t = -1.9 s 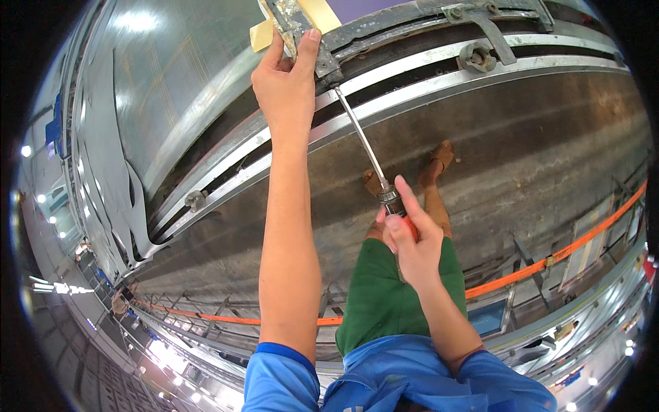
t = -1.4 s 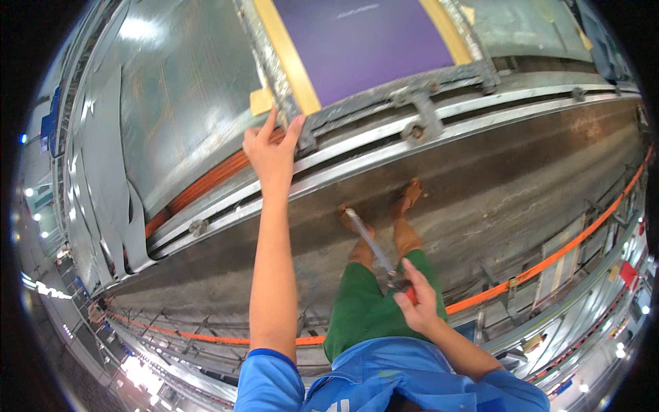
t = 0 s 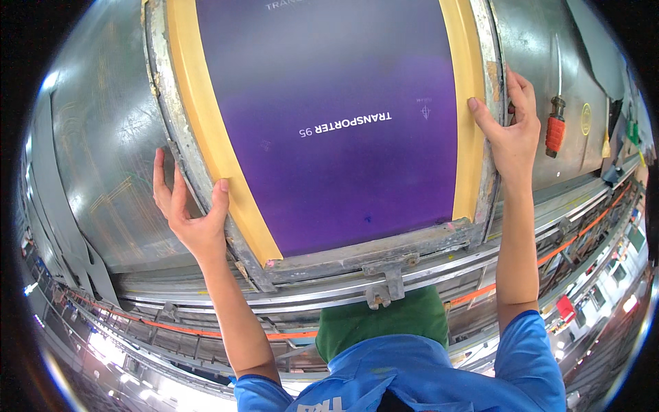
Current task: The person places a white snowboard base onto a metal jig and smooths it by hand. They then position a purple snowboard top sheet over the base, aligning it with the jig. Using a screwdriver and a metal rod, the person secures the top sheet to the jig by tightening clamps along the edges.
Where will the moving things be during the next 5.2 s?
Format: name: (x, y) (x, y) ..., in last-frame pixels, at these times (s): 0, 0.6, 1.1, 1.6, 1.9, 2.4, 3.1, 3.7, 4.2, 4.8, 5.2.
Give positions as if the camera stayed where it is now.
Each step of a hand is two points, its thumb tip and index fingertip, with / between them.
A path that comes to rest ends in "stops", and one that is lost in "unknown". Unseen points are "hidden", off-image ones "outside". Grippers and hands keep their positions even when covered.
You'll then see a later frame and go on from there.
red-handled screwdriver: (558, 105) (558, 105) (558, 105) (558, 105) (558, 105) (558, 105) (338, 333) (313, 321) (306, 320) (306, 320) (422, 333)
left hand: (223, 179)/(183, 156) (219, 179)/(181, 156) (221, 181)/(184, 157) (222, 182)/(185, 156) (224, 184)/(187, 157) (384, 197)/(373, 125) (237, 257)/(224, 241) (259, 257)/(233, 234) (262, 252)/(210, 215) (267, 249)/(220, 214) (248, 242)/(217, 214)
right hand: (473, 101)/(498, 64) (474, 102)/(497, 66) (475, 105)/(497, 67) (475, 106)/(497, 67) (472, 109)/(495, 67) (554, 112)/(576, 109) (351, 341)/(350, 322) (318, 326)/(318, 314) (307, 323)/(311, 313) (319, 314)/(290, 314) (420, 344)/(415, 317)

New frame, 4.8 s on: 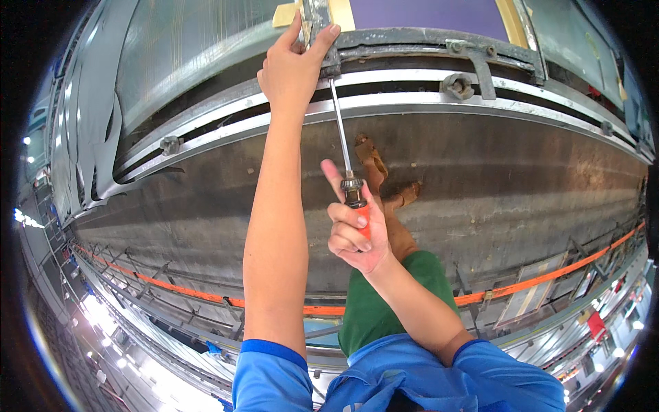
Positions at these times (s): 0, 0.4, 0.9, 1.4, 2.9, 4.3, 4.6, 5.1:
red-handled screwdriver: (349, 173) (516, 164) (549, 9) (556, 3) stops
purple printing screen in a metal frame: (422, 10) (422, 10) (422, 10) outside outside outside stops
left hand: (338, 35)/(294, 24) (317, 36)/(287, 33) (322, 67)/(291, 49) (314, 1)/outside outside (446, 29)/outside (446, 29)/outside unknown
right hand: (365, 182)/(327, 168) (514, 203)/(498, 172) (546, 19)/(557, 15) outside outside outside outside outside

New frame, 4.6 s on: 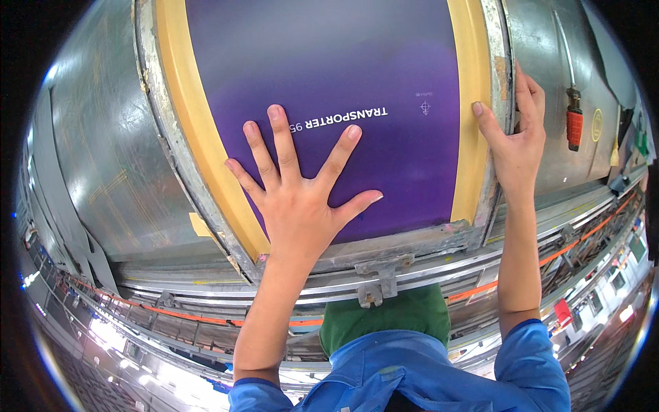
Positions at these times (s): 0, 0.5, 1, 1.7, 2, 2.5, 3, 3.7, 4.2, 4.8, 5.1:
red-handled screwdriver: (574, 95) (574, 95) (574, 95) (574, 95) (574, 95) (574, 95) (574, 95) (466, 288) (441, 285) stops
right hand: (478, 106)/(508, 61) (478, 106)/(508, 60) (557, 80)/(579, 37) (380, 174)/(384, 108) (381, 186)/(371, 129) (380, 190)/(366, 136) (578, 120)/(588, 112) (460, 303)/(477, 290) (434, 298)/(453, 286) (426, 294)/(449, 284) (426, 295)/(448, 285)

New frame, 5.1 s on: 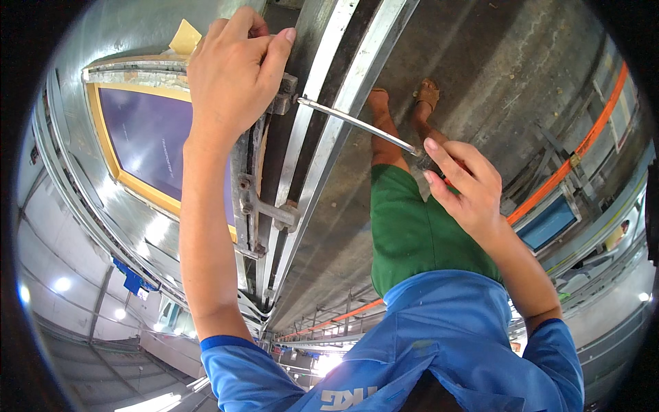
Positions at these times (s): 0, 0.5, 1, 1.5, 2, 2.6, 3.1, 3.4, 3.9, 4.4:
red-handled screwdriver: (410, 148) (412, 144) (449, 150) outside outside stops
purple printing screen in a metal frame: (154, 142) (154, 142) (154, 142) (154, 142) (191, 125) (187, 136) (186, 139) stops
left hand: (292, 32)/(266, 53) (291, 33)/(267, 60) (299, 35)/(276, 56) (333, 15)/(316, 26) (200, 207)/(186, 217) (206, 202)/(185, 208) (208, 205)/(187, 211) stops
right hand: (428, 174)/(425, 143) (434, 172)/(427, 136) (466, 170)/(455, 130) unknown

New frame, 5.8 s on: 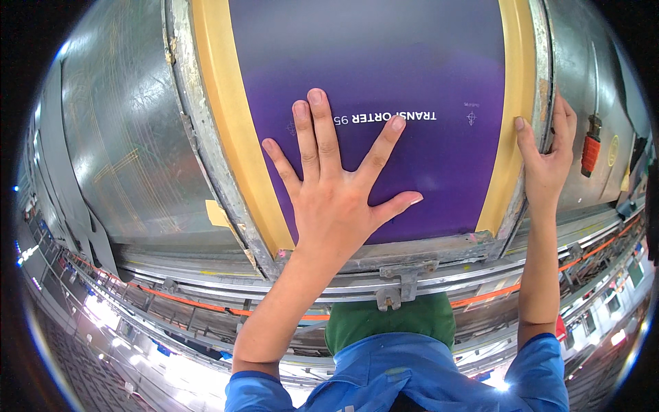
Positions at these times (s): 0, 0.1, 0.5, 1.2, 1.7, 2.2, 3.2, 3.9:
right hand: (518, 119)/(549, 90) (518, 119)/(549, 90) (518, 120)/(545, 88) (515, 121)/(543, 84) (537, 107)/(582, 77) (489, 150)/(499, 123) (412, 203)/(411, 191) (418, 209)/(417, 196)

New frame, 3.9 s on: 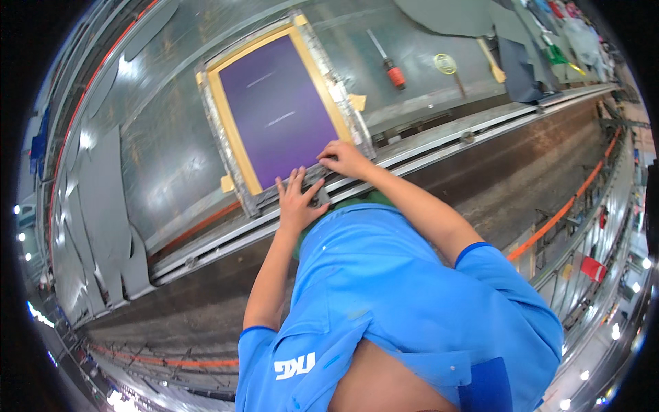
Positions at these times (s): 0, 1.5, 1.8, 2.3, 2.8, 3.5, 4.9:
left hand: (326, 204)/(323, 179) (327, 207)/(318, 183) (320, 210)/(313, 185) (314, 194)/(305, 172) (301, 178)/(289, 156) (487, 181)/(485, 172) (532, 175)/(523, 178)
right hand: (323, 162)/(322, 158) (383, 182)/(381, 178) (411, 216)/(410, 219) (383, 271)/(382, 272) (383, 269)/(383, 265) (522, 182)/(521, 179) (562, 66)/(561, 68)

